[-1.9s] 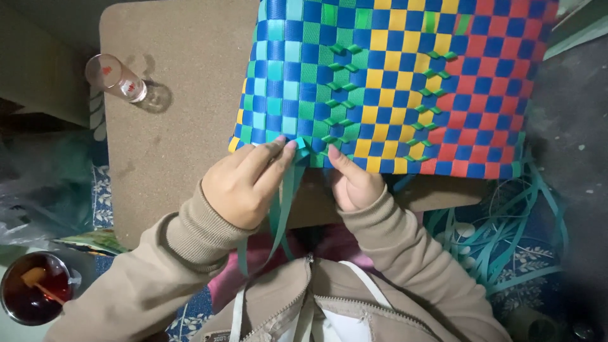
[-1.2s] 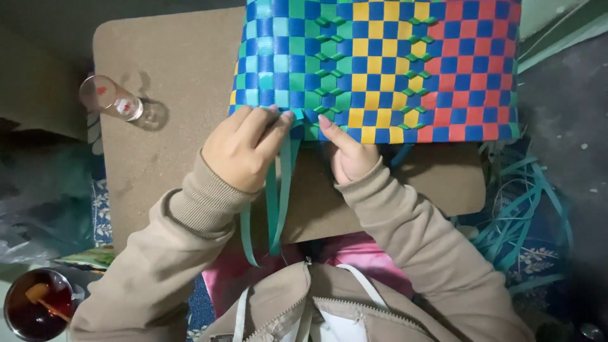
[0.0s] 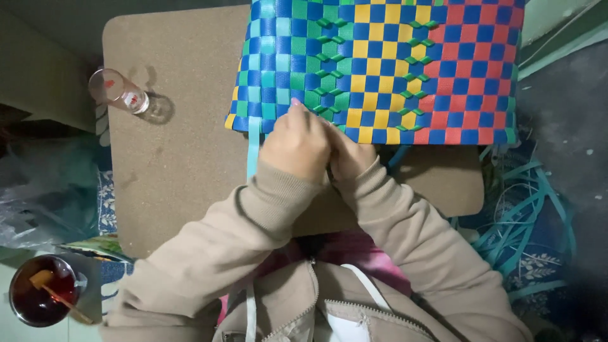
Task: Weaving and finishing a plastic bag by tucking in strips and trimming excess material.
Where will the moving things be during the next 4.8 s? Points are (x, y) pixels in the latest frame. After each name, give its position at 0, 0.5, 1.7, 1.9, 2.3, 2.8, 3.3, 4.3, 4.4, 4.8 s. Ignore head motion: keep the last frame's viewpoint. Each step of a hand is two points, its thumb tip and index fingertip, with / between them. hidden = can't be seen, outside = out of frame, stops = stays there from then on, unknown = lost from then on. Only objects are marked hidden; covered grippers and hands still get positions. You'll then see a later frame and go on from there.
teal plastic strip: (280, 207) (283, 196) (287, 189) (290, 184) (286, 174) stops
left hand: (304, 113)/(304, 113) (295, 134)/(291, 119) (308, 104)/(276, 99) (321, 100)/(288, 69) (316, 101)/(298, 83) (303, 147)/(309, 72) (308, 146)/(312, 77) (307, 159)/(309, 77) (293, 158)/(305, 73) (304, 93)/(292, 77)
right hand: (320, 118)/(339, 90) (324, 120)/(347, 89) (325, 122)/(353, 86) (323, 119)/(353, 84) (322, 119)/(346, 86) (321, 118)/(339, 90) (322, 119)/(345, 86) (321, 120)/(338, 90) (322, 118)/(343, 85) (322, 119)/(343, 87)

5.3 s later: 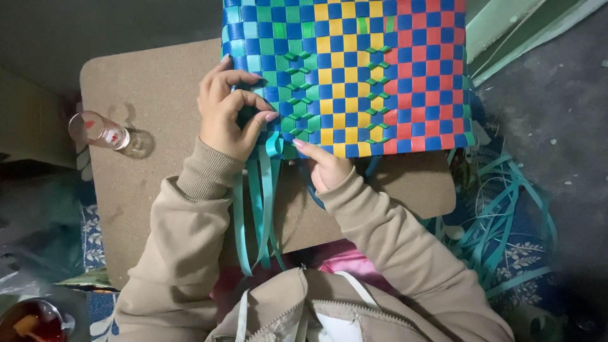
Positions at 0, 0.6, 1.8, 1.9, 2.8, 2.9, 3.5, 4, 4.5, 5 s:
left hand: (275, 111)/(265, 110) (263, 100)/(253, 106) (283, 147)/(271, 109) (283, 174)/(280, 113) (256, 80)/(216, 54) (258, 83)/(217, 56) (269, 94)/(218, 64) (268, 92)/(219, 66) (256, 83)/(219, 67) (255, 83)/(218, 65)
right hand: (298, 140)/(308, 115) (298, 142)/(309, 112) (297, 141)/(314, 113) (298, 135)/(321, 109) (276, 152)/(284, 150) (275, 152)/(285, 153) (284, 134)/(290, 141) (282, 128)/(290, 119) (278, 113)/(274, 106) (280, 115)/(276, 108)

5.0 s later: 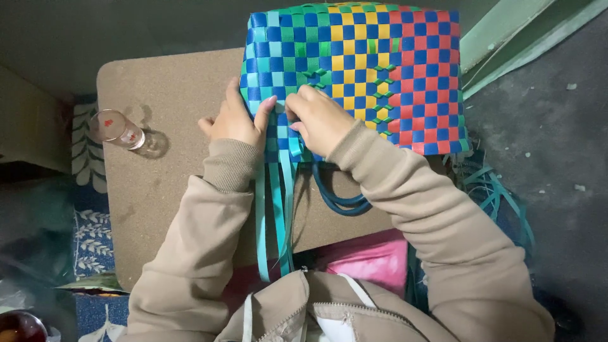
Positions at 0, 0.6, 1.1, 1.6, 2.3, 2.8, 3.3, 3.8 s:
teal plastic strip: (288, 190) (289, 188) (289, 190) (290, 190) (290, 190) (295, 114) (294, 117) (298, 148)
right hand: (293, 124)/(290, 117) (304, 119)/(288, 115) (301, 117)/(295, 118) (277, 130)/(298, 119) (287, 128)/(296, 124) (298, 40)/(301, 34) (276, 70)/(278, 78) (297, 126)/(309, 96)

